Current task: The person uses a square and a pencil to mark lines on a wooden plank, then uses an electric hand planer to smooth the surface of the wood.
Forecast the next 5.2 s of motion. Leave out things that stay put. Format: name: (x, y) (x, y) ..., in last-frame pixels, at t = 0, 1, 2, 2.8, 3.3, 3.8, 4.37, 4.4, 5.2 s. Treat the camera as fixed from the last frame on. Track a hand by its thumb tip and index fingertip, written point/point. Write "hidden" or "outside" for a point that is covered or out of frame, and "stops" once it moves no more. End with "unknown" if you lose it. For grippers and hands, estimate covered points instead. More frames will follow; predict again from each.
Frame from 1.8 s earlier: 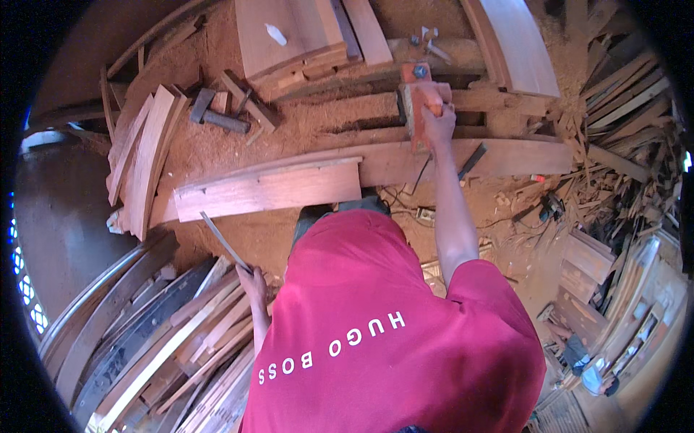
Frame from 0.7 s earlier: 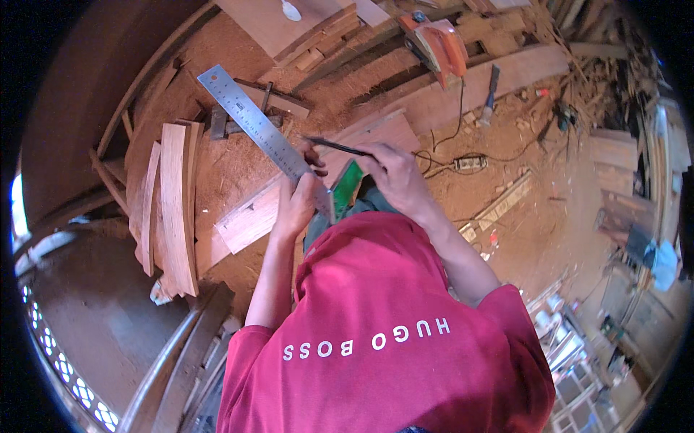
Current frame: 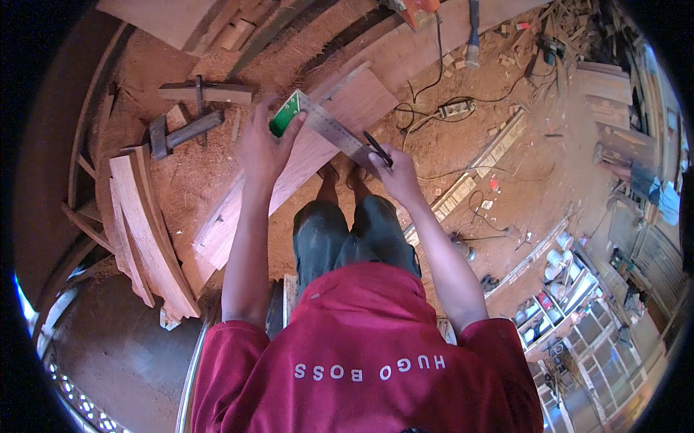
steel try square with green handle: (323, 124) (350, 107) stops
black pen: (378, 149) (460, 108) (414, 94) (409, 94) (402, 93) (405, 86) (391, 89) (384, 91) (375, 90)
left hand: (301, 116)/(277, 97) (330, 91)/(310, 78) (331, 91)/(309, 75) (330, 93)/(309, 83) stops
right hand: (373, 156)/(374, 149) (451, 99)/(434, 99) (393, 85)/(393, 83) (386, 85)/(385, 84) (378, 88)/(380, 85) (383, 82)/(384, 78) (366, 87)/(367, 81) (364, 88)/(365, 82) (359, 92)/(355, 83)

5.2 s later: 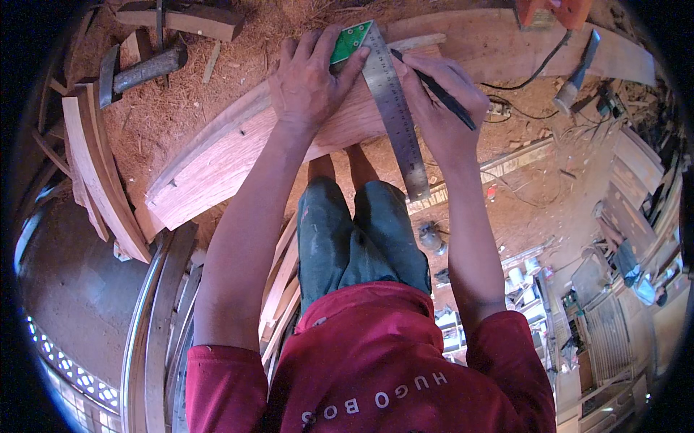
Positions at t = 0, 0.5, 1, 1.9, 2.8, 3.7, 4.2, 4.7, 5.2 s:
steel try square with green handle: (384, 83) (385, 84) (375, 102) (173, 208) (181, 194) stops
black pen: (436, 88) (430, 77) (521, 189) (164, 161) (150, 149) (143, 159) (115, 183) (132, 203) (134, 207)
left hand: (366, 57)/(333, 31) (366, 55)/(337, 29) (351, 79)/(321, 55) (183, 194)/(167, 195) (176, 153)/(151, 167) (171, 153)/(152, 166) (163, 155)/(153, 165) stops
right hand: (409, 79)/(409, 62) (407, 67)/(408, 54) (503, 169)/(486, 154) (169, 176)/(167, 165) (164, 163)/(167, 160) (156, 172)/(162, 169) (120, 192)/(125, 183) (137, 214)/(139, 202) (139, 218)/(141, 206)

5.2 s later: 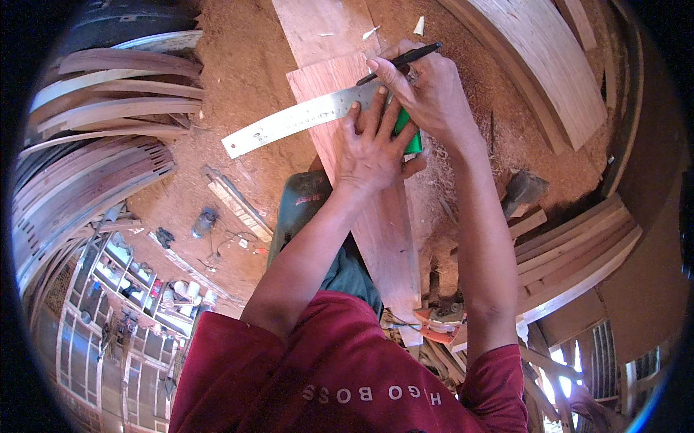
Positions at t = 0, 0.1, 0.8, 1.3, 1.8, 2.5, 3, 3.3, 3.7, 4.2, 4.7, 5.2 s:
steel try square with green handle: (343, 103) (341, 102) (414, 129) (444, 321) (374, 330) (364, 312) (389, 277) (393, 277) (396, 279) stops
black pen: (400, 62) (407, 62) (481, 168) (427, 362) (338, 354) (323, 321) (353, 284) (355, 277) (358, 285) (358, 284) (358, 285) (353, 316)
wide reddish wooden plank: (371, 189) (371, 189) (365, 189) (394, 200) (385, 217) (389, 227) (402, 235) stops
left hand: (422, 159)/(415, 120) (422, 159)/(415, 118) (368, 250)/(400, 237) (382, 215)/(426, 230) (357, 222)/(392, 226) (356, 222)/(392, 249) (350, 272)/(385, 285) (354, 272)/(380, 286) unknown
right hand: (375, 64)/(385, 62) (386, 61)/(394, 60) (463, 168)/(456, 163) (428, 355)/(427, 346) (343, 349)/(341, 345) (334, 321)/(333, 316) (361, 283)/(361, 274) (365, 277)/(364, 268) (367, 282)/(366, 275) (365, 282)/(366, 274) (364, 284)/(365, 277) (358, 319)/(358, 309)

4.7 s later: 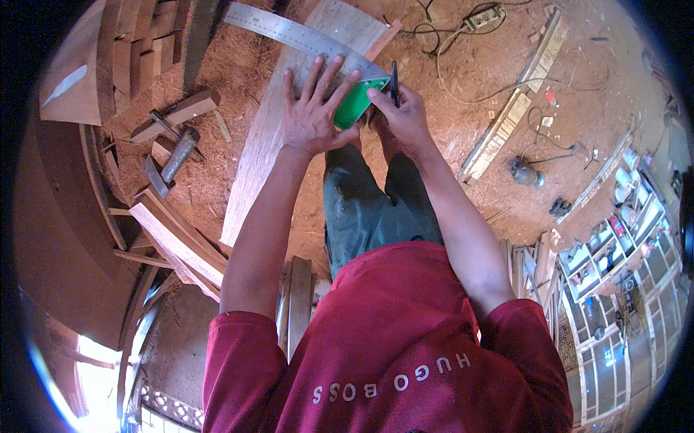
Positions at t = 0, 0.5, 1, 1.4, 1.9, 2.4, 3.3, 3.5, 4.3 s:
steel try square with green handle: (331, 48) (330, 48) (331, 47) (329, 46) (331, 46) (340, 34) (342, 32) (340, 32) hidden
black pen: (395, 87) (456, 70) (408, 71) (396, 63) (400, 63) (474, 80) (438, 63) (422, 54) (424, 56)
left hand: (360, 124)/(359, 73) (360, 123)/(359, 72) (361, 123)/(362, 71) (362, 123)/(361, 71) (361, 122)/(362, 71) (367, 113)/(369, 60) (372, 110)/(372, 55) (372, 109)/(373, 55) unknown
right hand: (378, 88)/(375, 86) (454, 59)/(438, 64) (394, 71)/(397, 60) (384, 66)/(385, 57) (387, 66)/(389, 57) (464, 77)/(464, 69) (424, 62)/(425, 53) (408, 55)/(410, 46) (413, 57)/(413, 46)

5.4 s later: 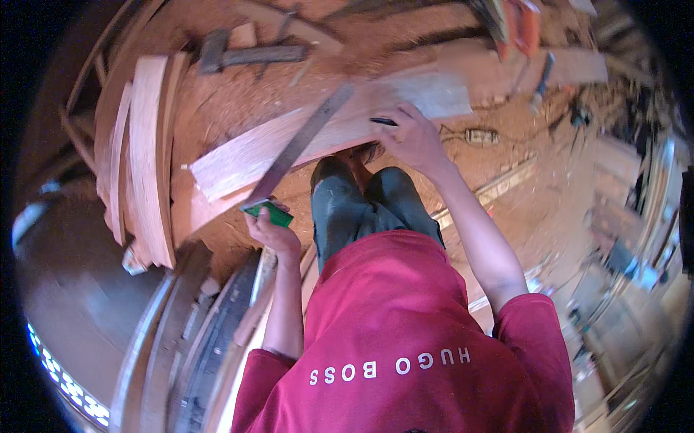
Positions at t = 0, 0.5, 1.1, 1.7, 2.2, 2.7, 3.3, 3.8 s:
steel try square with green handle: (282, 168) (240, 211) (252, 203) (244, 198) (241, 177) (234, 182) stops
black pen: (388, 122) (303, 134) (312, 68) (343, 99) (318, 131) (269, 145) (234, 147) (205, 177)
left hand: (264, 206)/(259, 196) (255, 239)/(262, 231) (269, 224)/(276, 218) (254, 200)/(257, 206) (255, 188)/(261, 196) (247, 194)/(255, 199) stops
right hand: (383, 132)/(388, 114) (310, 164)/(268, 127) (305, 83)/(300, 74) (345, 103)/(334, 98) (326, 130)/(303, 127) (272, 148)/(256, 148) (226, 156)/(239, 151) (199, 188)/(210, 176)

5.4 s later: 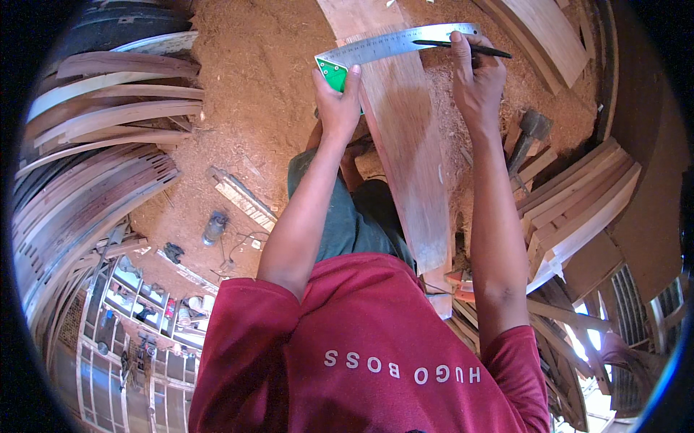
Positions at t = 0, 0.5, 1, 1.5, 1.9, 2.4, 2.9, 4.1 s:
steel try square with green handle: (376, 48) (377, 47) (375, 46) (302, 42) (211, 38) outside outside (439, 269)
black pen: (464, 45) (415, 37) (389, 22) (423, 212) (426, 266) (404, 262) (441, 269) (398, 294)
wide reddish wooden plank: (406, 134) (406, 134) (406, 134) (406, 134) (378, 142) (385, 139) (413, 164) (452, 253)
left hand: (357, 67)/(338, 69) (358, 67)/(337, 67) (357, 67)/(334, 65) (308, 71)/(296, 74) (311, 33)/(306, 41) (340, 20)/(334, 3) outside (453, 266)/(464, 256)
right hand: (451, 35)/(451, 40) (399, 29)/(402, 33) (370, 17)/(377, 18) (522, 128)/(515, 130) (424, 258)/(421, 260) (410, 252)/(406, 255) (437, 265)/(433, 267) (403, 289)/(402, 280)

